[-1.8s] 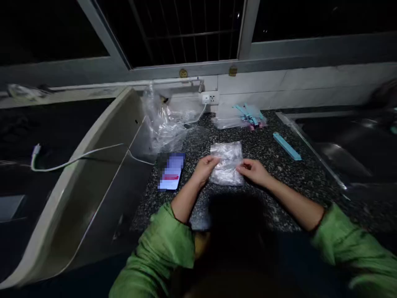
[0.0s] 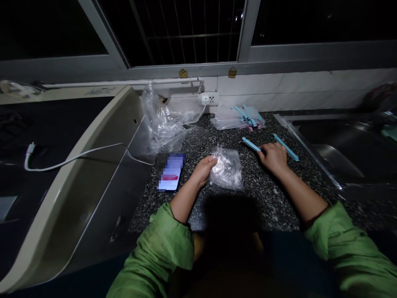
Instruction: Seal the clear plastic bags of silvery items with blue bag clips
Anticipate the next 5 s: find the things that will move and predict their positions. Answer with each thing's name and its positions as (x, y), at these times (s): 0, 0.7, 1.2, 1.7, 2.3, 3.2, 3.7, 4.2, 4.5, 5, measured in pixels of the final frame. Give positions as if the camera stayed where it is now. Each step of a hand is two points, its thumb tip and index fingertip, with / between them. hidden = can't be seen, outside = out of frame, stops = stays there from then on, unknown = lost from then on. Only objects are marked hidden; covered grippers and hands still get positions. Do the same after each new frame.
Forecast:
small folded clear plastic bag: (226, 169) (228, 176) (227, 174) (227, 174) (228, 174) (226, 174) (223, 172) (220, 168) stops
long blue bag clip: (256, 148) (234, 156) (230, 161) (230, 162) (231, 161) (231, 159) (237, 159) (246, 157) stops
left hand: (222, 159)/(220, 162) (227, 166)/(224, 165) (222, 167)/(222, 164) (219, 153)/(219, 162) (219, 154)/(220, 162) (218, 152)/(218, 162) (214, 149)/(215, 161) (209, 147)/(210, 158) (208, 147)/(209, 157) (205, 146)/(207, 156)
right hand: (258, 151)/(259, 150) (241, 161)/(238, 158) (237, 165)/(234, 163) (237, 166)/(234, 164) (238, 165)/(235, 162) (241, 160)/(238, 157) (247, 156)/(247, 154) (256, 152)/(256, 150) (259, 151)/(258, 147) (262, 150)/(262, 148)

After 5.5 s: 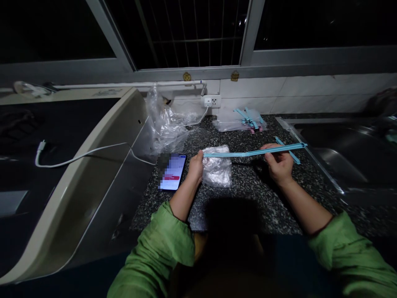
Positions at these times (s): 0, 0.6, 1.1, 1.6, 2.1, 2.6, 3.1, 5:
small folded clear plastic bag: (216, 166) (216, 168) (218, 170) (220, 167) (228, 171) (228, 170) (226, 169) (203, 170)
long blue bag clip: (246, 154) (245, 156) (248, 160) (250, 159) (261, 151) (250, 160) (247, 161) (220, 161)
left hand: (204, 146)/(207, 157) (204, 148)/(207, 159) (208, 147)/(210, 159) (219, 158)/(213, 157) (225, 163)/(221, 161) (226, 163)/(223, 160) (224, 160)/(218, 160) (200, 157)/(196, 165)
right hand: (266, 152)/(265, 152) (262, 154)/(262, 153) (244, 162)/(245, 160) (247, 159)/(248, 159) (257, 150)/(259, 150) (246, 159)/(247, 160) (245, 161)/(246, 161) (229, 161)/(229, 158)

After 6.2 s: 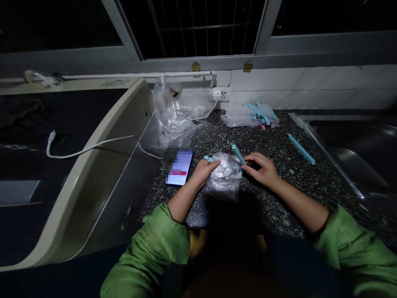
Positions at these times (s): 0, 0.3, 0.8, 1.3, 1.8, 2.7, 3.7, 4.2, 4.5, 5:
small folded clear plastic bag: (224, 176) (224, 178) (224, 180) (224, 179) (224, 178) (224, 180) (225, 181) (226, 176) (233, 168) (236, 164)
long blue bag clip: (234, 157) (230, 161) (227, 163) (227, 163) (226, 163) (227, 165) (227, 165) (229, 161) (236, 153) (240, 148)
right hand: (242, 165)/(241, 161) (240, 168)/(238, 164) (237, 170)/(235, 166) (237, 170)/(234, 166) (237, 169)/(234, 166) (238, 167)/(238, 158) (236, 171)/(237, 171) (237, 168)/(239, 168) (244, 160)/(245, 161) (248, 156)/(249, 156)

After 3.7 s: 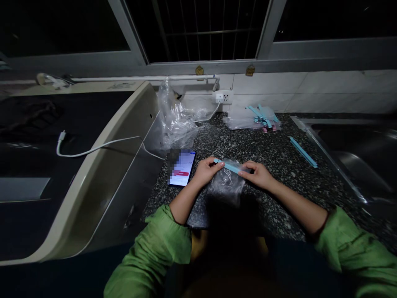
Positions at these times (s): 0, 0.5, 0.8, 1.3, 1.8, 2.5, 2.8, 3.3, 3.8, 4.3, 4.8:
small folded clear plastic bag: (226, 182) (228, 178) (234, 170) (238, 166) (238, 168) (234, 167) (232, 166) (229, 160) (230, 169) (233, 149) (249, 117)
long blue bag clip: (229, 166) (230, 163) (238, 155) (242, 150) (241, 152) (235, 156) (231, 154) (229, 150) (231, 157) (239, 138) (262, 113)
left hand: (225, 164)/(221, 167) (228, 164)/(224, 168) (227, 166)/(223, 172) (227, 165)/(219, 174) (226, 167)/(220, 173) (221, 159)/(220, 161) (220, 157)/(218, 159) (215, 154)/(214, 155) (220, 156)/(217, 158) (222, 152)/(213, 141) (239, 134)/(234, 123)
right hand: (238, 172)/(239, 172) (239, 170)/(241, 170) (246, 162)/(247, 163) (250, 158)/(251, 159) (250, 158)/(251, 159) (244, 165)/(246, 164) (243, 166)/(247, 168) (243, 166)/(245, 167) (248, 161)/(247, 157) (251, 147)/(251, 147) (265, 126)/(265, 127)

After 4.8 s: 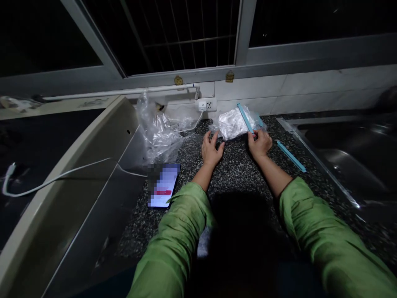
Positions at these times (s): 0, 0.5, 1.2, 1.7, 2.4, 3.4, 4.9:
small folded clear plastic bag: (234, 123) (233, 115) (229, 121) stops
large clear plastic bag: (156, 131) (156, 131) (156, 131) (151, 135) (191, 123) (243, 181) (232, 197)
left hand: (223, 143)/(218, 132) (220, 138)/(218, 129) (196, 155)/(194, 149) (198, 173)/(199, 165) (198, 165)/(194, 156) (219, 186)/(219, 190) (185, 180)/(187, 171)
right hand: (249, 132)/(250, 133) (251, 122)/(253, 125) (200, 135)/(199, 134) (166, 138)/(167, 137) (219, 125)/(220, 127) (279, 173)/(274, 172) unknown

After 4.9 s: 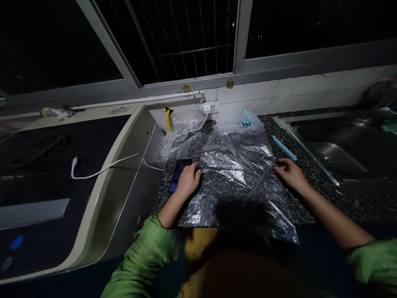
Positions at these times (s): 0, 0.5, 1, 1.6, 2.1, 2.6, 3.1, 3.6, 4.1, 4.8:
large clear plastic bag: (237, 180) (242, 182) (241, 181) (235, 170) (234, 178) (245, 180) (253, 183) (245, 181) (234, 172) (233, 166)
left hand: (198, 170)/(199, 163) (204, 167)/(207, 159) (197, 148)/(198, 144) (219, 213)/(224, 211) (261, 223)/(262, 218) (251, 228)/(254, 211) (222, 188)/(226, 177) (223, 187)/(226, 188) (213, 175)/(214, 175) (218, 177)/(215, 166)

